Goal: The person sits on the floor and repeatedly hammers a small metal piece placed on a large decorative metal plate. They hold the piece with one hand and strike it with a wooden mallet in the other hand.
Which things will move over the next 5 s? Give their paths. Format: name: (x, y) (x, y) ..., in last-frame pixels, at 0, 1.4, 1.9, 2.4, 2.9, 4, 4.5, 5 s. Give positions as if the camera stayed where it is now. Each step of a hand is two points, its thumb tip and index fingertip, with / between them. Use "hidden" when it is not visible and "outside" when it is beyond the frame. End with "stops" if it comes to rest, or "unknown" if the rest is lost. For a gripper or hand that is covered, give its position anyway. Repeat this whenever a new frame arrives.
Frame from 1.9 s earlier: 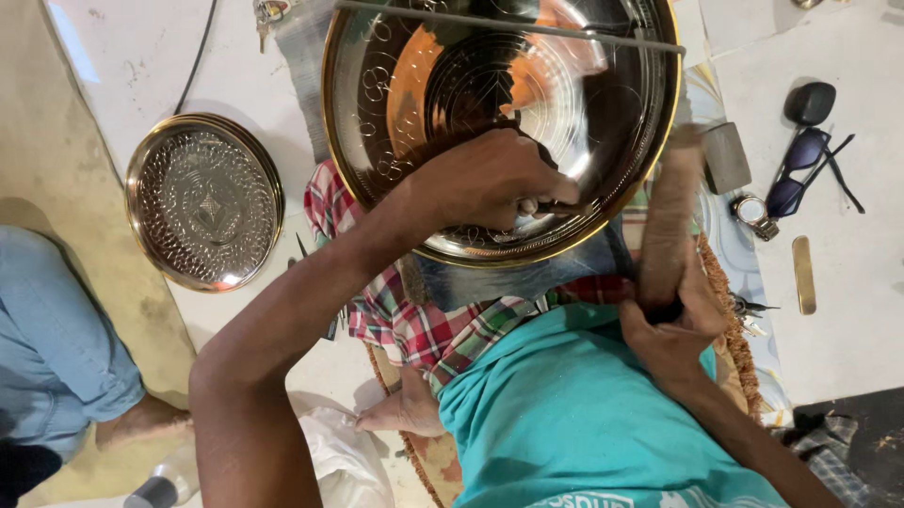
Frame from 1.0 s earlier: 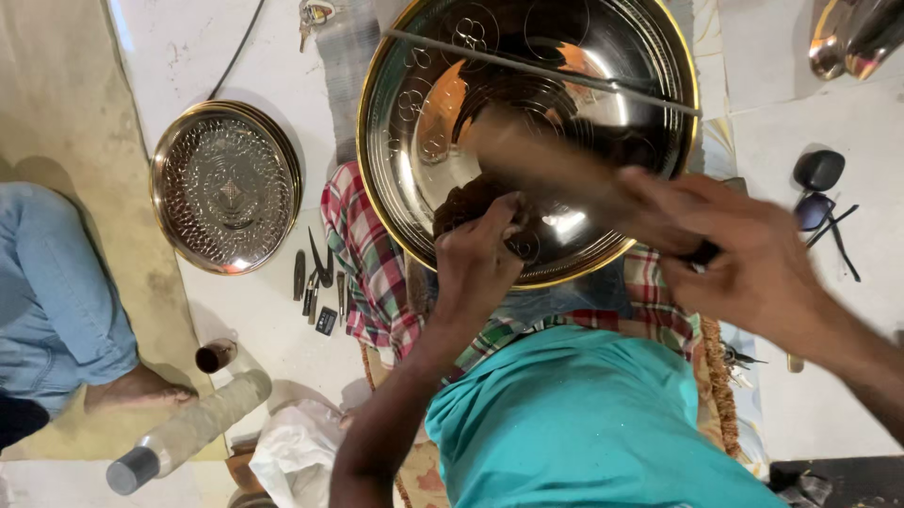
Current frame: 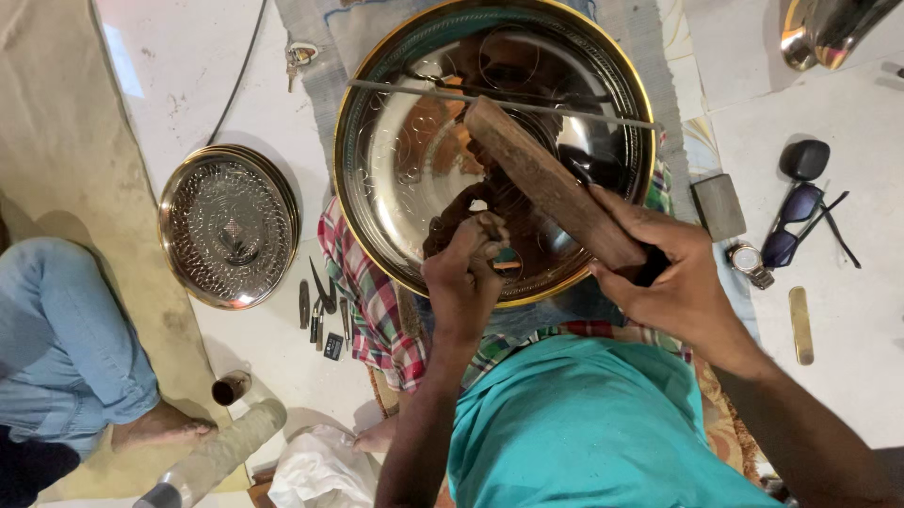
large gold-rimmed metal plate: (494, 148) (494, 148) (502, 150) (520, 137) (516, 145) (496, 139) stops
wooden mallet stick: (562, 192) (639, 280) (752, 206) (765, 155) (713, 207) (560, 231) (554, 222) (636, 266)
small metal chisel: (489, 229) (549, 258) (419, 242) (406, 198) (487, 253) (499, 297) (521, 262) (555, 261)
left hand: (480, 249)/(495, 224) (501, 255)/(554, 253) (410, 248)/(412, 235) (402, 194)/(406, 178) (501, 266)/(489, 238) (503, 295)/(506, 279) (513, 301)/(518, 265) (529, 292)/(550, 257)
right hand: (603, 274)/(598, 189) (646, 336)/(666, 285) (657, 257)/(680, 248) (654, 220)/(685, 213) (673, 280)/(688, 259) (639, 260)/(532, 205) (654, 265)/(585, 192) (655, 339)/(659, 261)

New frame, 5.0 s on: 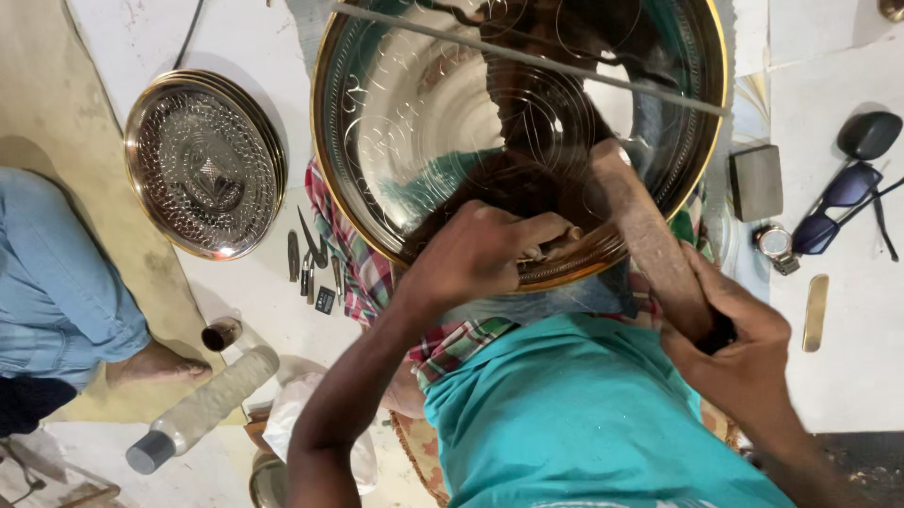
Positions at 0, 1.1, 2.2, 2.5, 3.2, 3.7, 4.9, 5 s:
wooden mallet stick: (655, 247) (600, 236) (681, 289) (639, 271) (595, 205) (547, 196) (559, 191) (543, 183)
small metal chisel: (568, 236) hidden (549, 253) (549, 245) (476, 258) (484, 243) (493, 237) (481, 225)
left hand: (535, 267)/(563, 231) (499, 264)/(537, 217) (500, 251)/(557, 239) (496, 259)/(550, 233) (483, 261)/(479, 224) (478, 258)/(474, 230) (486, 255)/(489, 228) (484, 248)/(491, 226)
right hand: (664, 326)/(683, 245) (658, 292)/(648, 204) (649, 345)/(684, 296) (650, 326)/(677, 267) (661, 253)/(575, 165) (623, 238)/(516, 164) (616, 229)/(520, 158) (610, 226)/(519, 141)

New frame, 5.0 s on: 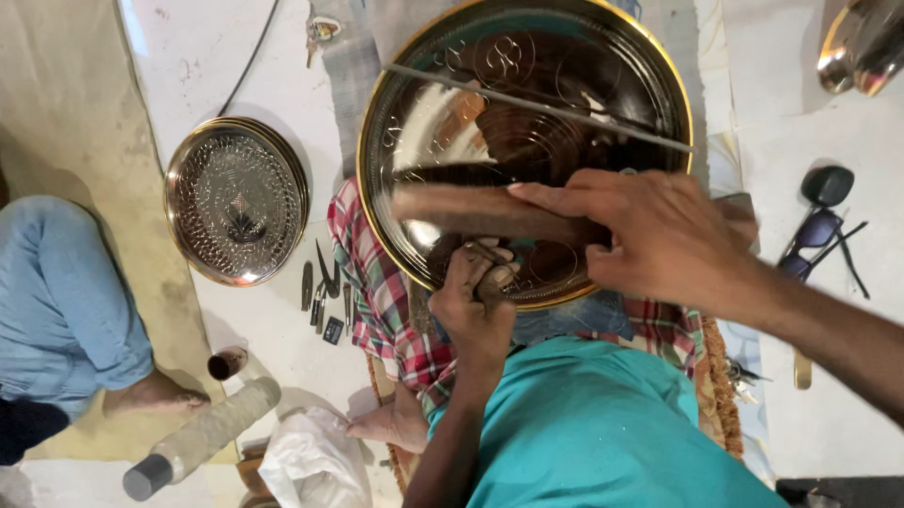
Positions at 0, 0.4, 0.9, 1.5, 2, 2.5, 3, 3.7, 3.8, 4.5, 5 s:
large gold-rimmed metal plate: (524, 151) (524, 151) (524, 151) (524, 151) (524, 151) (524, 151) (524, 151) (524, 151) (524, 151) (546, 144) (530, 146)
wooden mallet stick: (544, 214) (538, 219) (563, 227) (586, 166) (631, 258) (659, 303) (700, 251) (564, 225) (598, 197) (772, 249) (689, 218)
small metal chisel: (487, 254) (499, 258) (514, 252) (531, 245) (555, 250) (571, 265) (559, 252) (491, 267) (428, 271) (343, 298) (508, 213)
left hand: (490, 276)/(497, 254) (496, 278)/(498, 256) (497, 273)/(504, 258) (515, 278)/(535, 238) (524, 270)/(561, 242) (519, 264)/(577, 256) (523, 269)/(563, 247) (486, 267)/(490, 252) (440, 267)/(429, 261) (374, 295)/(349, 285) (505, 240)/(516, 209)
right hand: (605, 254)/(523, 179) (604, 260)/(533, 191) (589, 259)/(500, 204) (638, 258)/(605, 201) (636, 328)/(655, 254) (647, 359)/(689, 305) (662, 326)/(687, 278) (648, 276)/(594, 199) (630, 266)/(625, 184) (637, 280)/(671, 260) (652, 305)/(669, 291)

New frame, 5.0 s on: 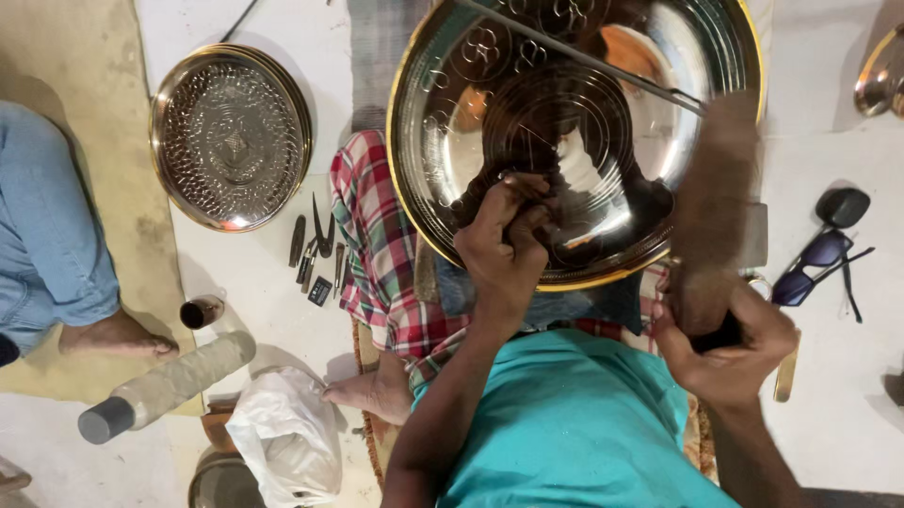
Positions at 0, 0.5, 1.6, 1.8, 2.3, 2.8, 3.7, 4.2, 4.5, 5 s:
wooden mallet stick: (713, 219) (578, 185) (653, 189) (703, 208) (660, 271) (635, 215) (553, 179) (585, 199) (643, 176) (654, 264)
small metal chisel: (528, 189) (526, 212) (595, 207) (599, 215) (609, 210) (536, 195) (525, 221) (533, 206) (538, 195) (578, 209)
left hand: (520, 218)/(538, 185) (517, 231)/(526, 186) (542, 239)/(585, 189) (540, 230)/(595, 202) (556, 203)/(611, 197) (514, 224)/(536, 182) (514, 234)/(522, 202) (522, 241)/(524, 211) (518, 227)/(541, 177) (513, 218)/(570, 187)
right hand: (660, 303)/(680, 291) (677, 270)/(664, 189) (698, 298)/(718, 213) (694, 325)/(721, 249) (645, 351)/(691, 297) (655, 302)/(682, 237) (685, 249)/(616, 155) (703, 246)/(624, 173) (657, 288)/(683, 200) (669, 342)/(697, 282)

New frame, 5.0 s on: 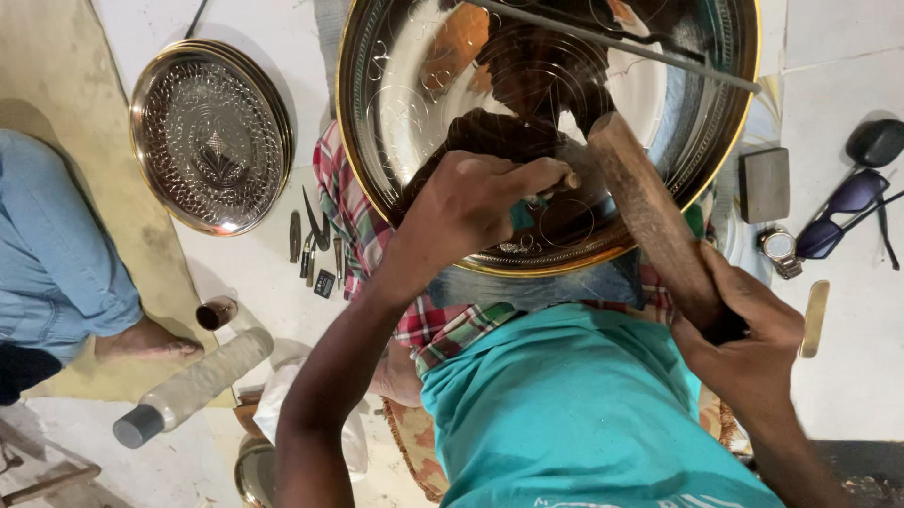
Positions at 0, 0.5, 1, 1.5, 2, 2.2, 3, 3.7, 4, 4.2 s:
wooden mallet stick: (661, 229) (621, 157) (559, 167) (541, 165) (563, 112) (565, 171) (618, 180) (658, 252) (676, 203) (632, 192)
small metal chisel: (568, 182) (539, 172) (532, 175) (525, 177) (518, 180) (523, 180) (547, 182) (536, 164) (535, 175) (534, 175)
left hand: (502, 196)/(556, 160) (496, 215)/(526, 172) (497, 219)/(489, 188) (494, 209)/(495, 181) (499, 209)/(522, 163) (496, 214)/(515, 170) (503, 209)/(553, 169) (512, 171)/(550, 158) (504, 214)/(532, 168) (502, 211)/(532, 165)
right hand: (680, 309)/(708, 244) (701, 256)/(704, 158) (669, 229)/(577, 126) (677, 221)/(569, 136) (680, 228)/(665, 119) (684, 230)/(653, 152) (674, 273)/(691, 195) (643, 324)/(693, 275) (656, 285)/(701, 228) (656, 277)/(685, 208)

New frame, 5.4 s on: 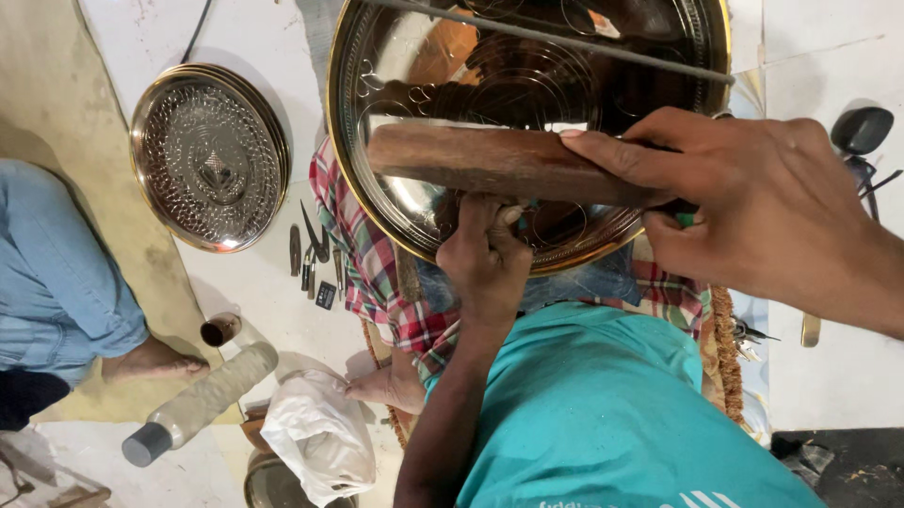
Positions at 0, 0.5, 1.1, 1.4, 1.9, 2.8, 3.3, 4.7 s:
large gold-rimmed metal plate: (528, 87) (528, 87) (528, 87) (528, 87) (528, 87) (548, 97) (548, 80) (541, 89)
wooden mallet stick: (537, 165) (549, 182) (602, 185) (622, 216) (652, 254) (807, 180) (847, 58) (628, 195)
small metal chisel: (508, 213) (522, 209) (536, 204) (551, 209) (583, 217) (415, 199) (410, 158) (501, 220)
left hand: (496, 208)/(498, 187) (494, 217)/(500, 193) (513, 225)/(541, 186) (510, 216)/(578, 180) (522, 208)/(591, 210) (435, 198)/(414, 179) (424, 162)/(409, 141) (501, 242)/(495, 205)
right hand: (668, 220)/(589, 137) (658, 250)/(593, 149) (683, 263)/(678, 168) (671, 302)/(702, 231) (650, 318)/(696, 283) (717, 185)/(757, 178) (711, 127)/(764, 121) (681, 268)/(696, 185)

